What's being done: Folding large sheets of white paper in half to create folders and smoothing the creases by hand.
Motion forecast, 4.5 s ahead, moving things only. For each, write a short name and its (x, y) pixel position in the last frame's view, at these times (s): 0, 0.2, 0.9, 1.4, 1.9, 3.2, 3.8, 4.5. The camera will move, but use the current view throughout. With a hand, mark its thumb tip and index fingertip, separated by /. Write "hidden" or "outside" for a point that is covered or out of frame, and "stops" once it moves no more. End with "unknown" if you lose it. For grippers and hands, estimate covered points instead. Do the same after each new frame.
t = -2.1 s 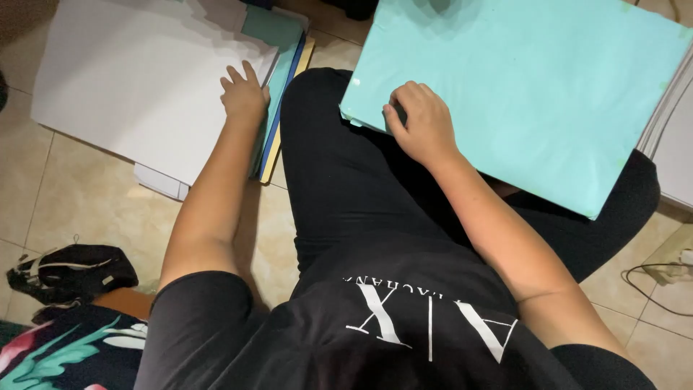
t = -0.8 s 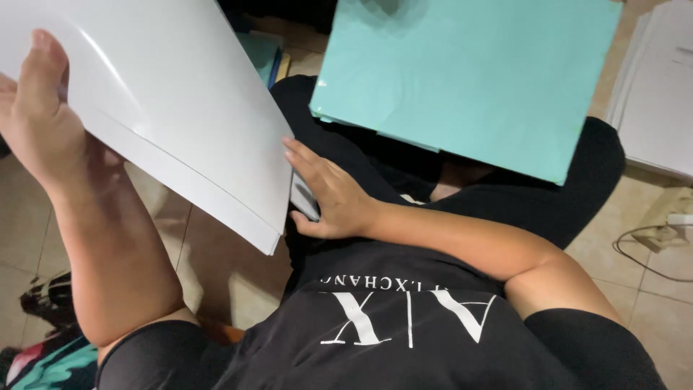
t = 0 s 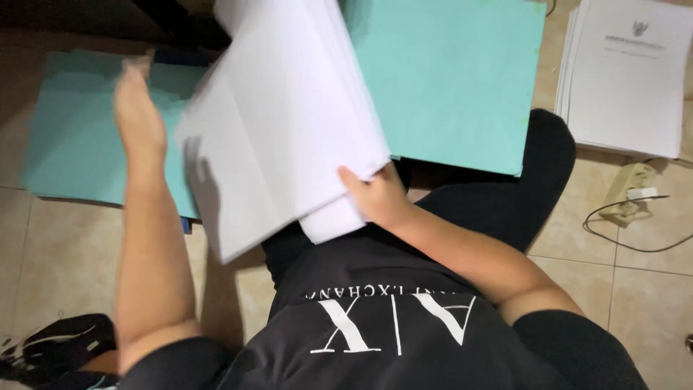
stack of large white paper sheets: (281, 125) (310, 135) (361, 100) (390, 53) (405, 77) (412, 73) (441, 73) (441, 73)
left hand: (136, 78)/(147, 69) (192, 165)/(196, 176) (231, 161)/(215, 145) (249, 35)/(249, 24) (285, 63)/(276, 56) (320, 90)/(297, 67) (375, 125)/(379, 94) (423, 94)/(433, 75)
right hand: (345, 173)/(344, 155) (376, 183)/(396, 145) (465, 173)/(497, 136) (498, 164)/(497, 144) (515, 141)/(550, 117) (518, 153)/(557, 144) (566, 128)/(576, 115) (393, 158)/(427, 103)

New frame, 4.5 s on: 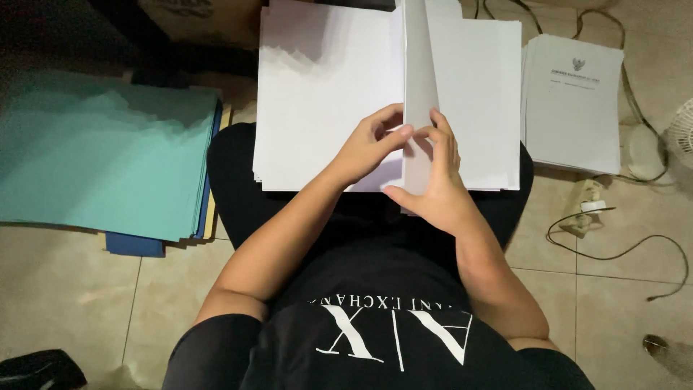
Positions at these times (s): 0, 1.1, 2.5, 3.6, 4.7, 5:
white folder sheet with printed house logo: (398, 100) (341, 104) (338, 98) (336, 99) (328, 103) (330, 98)
left hand: (412, 127)/(420, 109) (282, 143)/(273, 127) (379, 75)/(371, 46) (371, 76)/(362, 46) (391, 53)/(391, 23) (383, 78)/(384, 51)
right hand: (386, 188)/(417, 136) (417, 160)/(425, 135) (403, 139)/(406, 106) (392, 86)/(400, 58) (397, 167)/(408, 135) (393, 140)/(404, 109)

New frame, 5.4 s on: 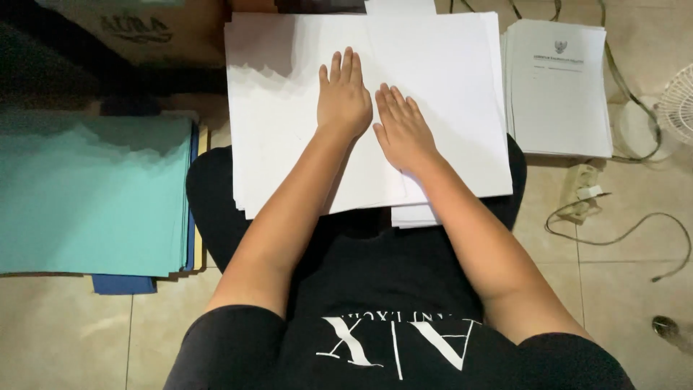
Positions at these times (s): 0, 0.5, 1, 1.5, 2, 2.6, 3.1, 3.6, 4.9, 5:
white folder sheet with printed house logo: (312, 113) (317, 114) (311, 116) (314, 104) (316, 116) (319, 113) (435, 94) (385, 106) (564, 84) (570, 79)
left hand: (361, 88)/(351, 56) (355, 88)/(348, 58) (372, 63)/(371, 32) (348, 85)/(355, 57) (342, 90)/(342, 63) (334, 87)/(337, 60) (404, 130)/(409, 92) (389, 153)/(377, 143) (404, 110)/(409, 106) (401, 112)/(408, 106)
right hand: (379, 123)/(381, 92) (377, 97)/(377, 68) (390, 185)/(394, 151) (377, 117)/(385, 87) (364, 66)/(373, 39) (391, 156)/(418, 130) (467, 136)/(463, 100) (473, 196)/(457, 199) (564, 134)/(559, 142) (570, 137)/(573, 146)

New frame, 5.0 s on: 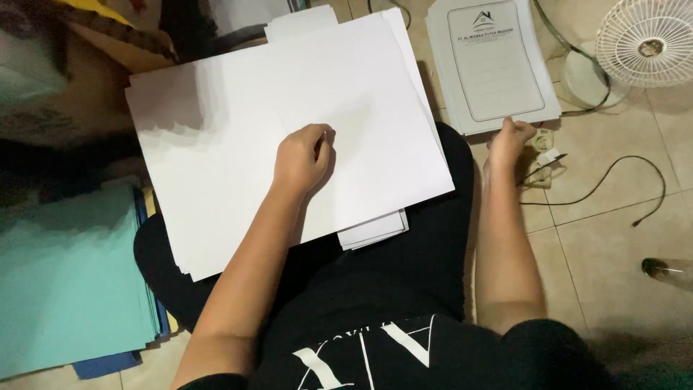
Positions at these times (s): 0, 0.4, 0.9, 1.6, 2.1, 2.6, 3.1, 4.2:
white folder sheet with printed house logo: (496, 61) (479, 74) stops
large white folder sheet: (288, 141) (288, 141) (290, 146) (289, 152) (287, 158) (300, 149) (307, 137) (247, 153)
left hand: (322, 141)/(328, 133) (322, 145)/(326, 139) (324, 146)/(330, 144) (321, 142)/(328, 136) (314, 141)/(324, 135) (319, 140)/(326, 134) (285, 147)/(311, 153) (272, 112)/(264, 87)
right hand: (510, 117)/(517, 124) (417, 167)/(435, 150) (422, 163)/(440, 152) (453, 131)/(417, 109) (424, 185)/(430, 113) (471, 117)/(432, 128) (427, 91)/(410, 92) (289, 131)/(283, 97)

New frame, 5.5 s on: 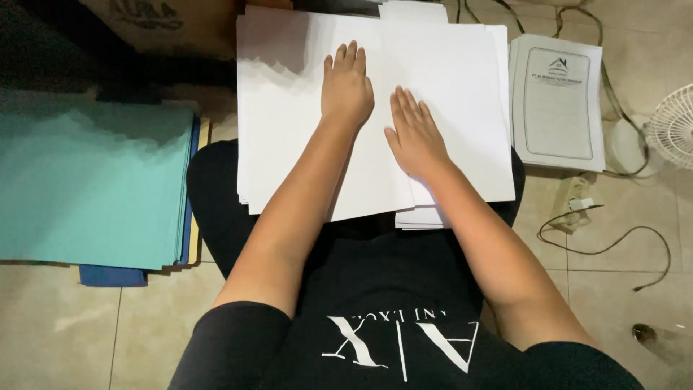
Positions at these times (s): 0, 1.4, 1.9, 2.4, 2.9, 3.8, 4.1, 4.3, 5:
left hand: (359, 79)/(358, 50) (354, 75)/(350, 46) (353, 75)/(353, 47) (353, 72)/(351, 44) (354, 75)/(351, 48) (380, 62)/(373, 32) (385, 77)/(375, 47) (377, 87)/(374, 57) (362, 74)/(356, 50)
right hand: (389, 127)/(396, 95) (395, 170)/(397, 136) (370, 58)/(376, 28) (399, 181)/(404, 147) (369, 66)/(376, 35) (387, 151)/(399, 121) (386, 151)/(396, 119) (385, 151)/(396, 119) (375, 77)/(378, 46)

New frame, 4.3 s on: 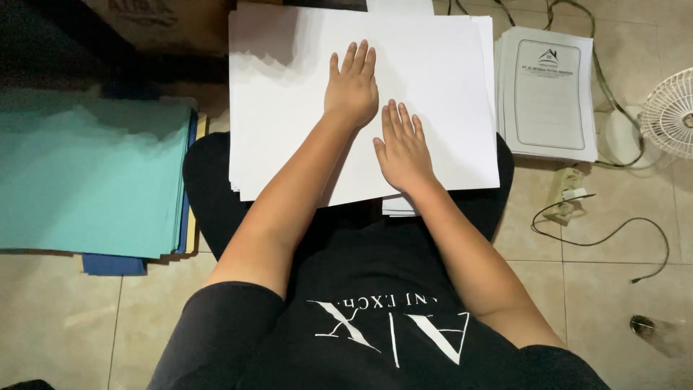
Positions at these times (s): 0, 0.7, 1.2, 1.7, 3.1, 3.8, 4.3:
left hand: (371, 78)/(368, 50) (356, 66)/(351, 43) (359, 72)/(352, 41) (363, 65)/(352, 40) (354, 64)/(351, 36) (355, 67)/(348, 38) (385, 90)/(381, 59)
right hand: (378, 140)/(389, 109) (369, 68)/(372, 38) (385, 127)/(386, 96) (370, 55)/(373, 26) (378, 91)/(383, 62) (382, 116)/(391, 85) (389, 166)/(399, 132)

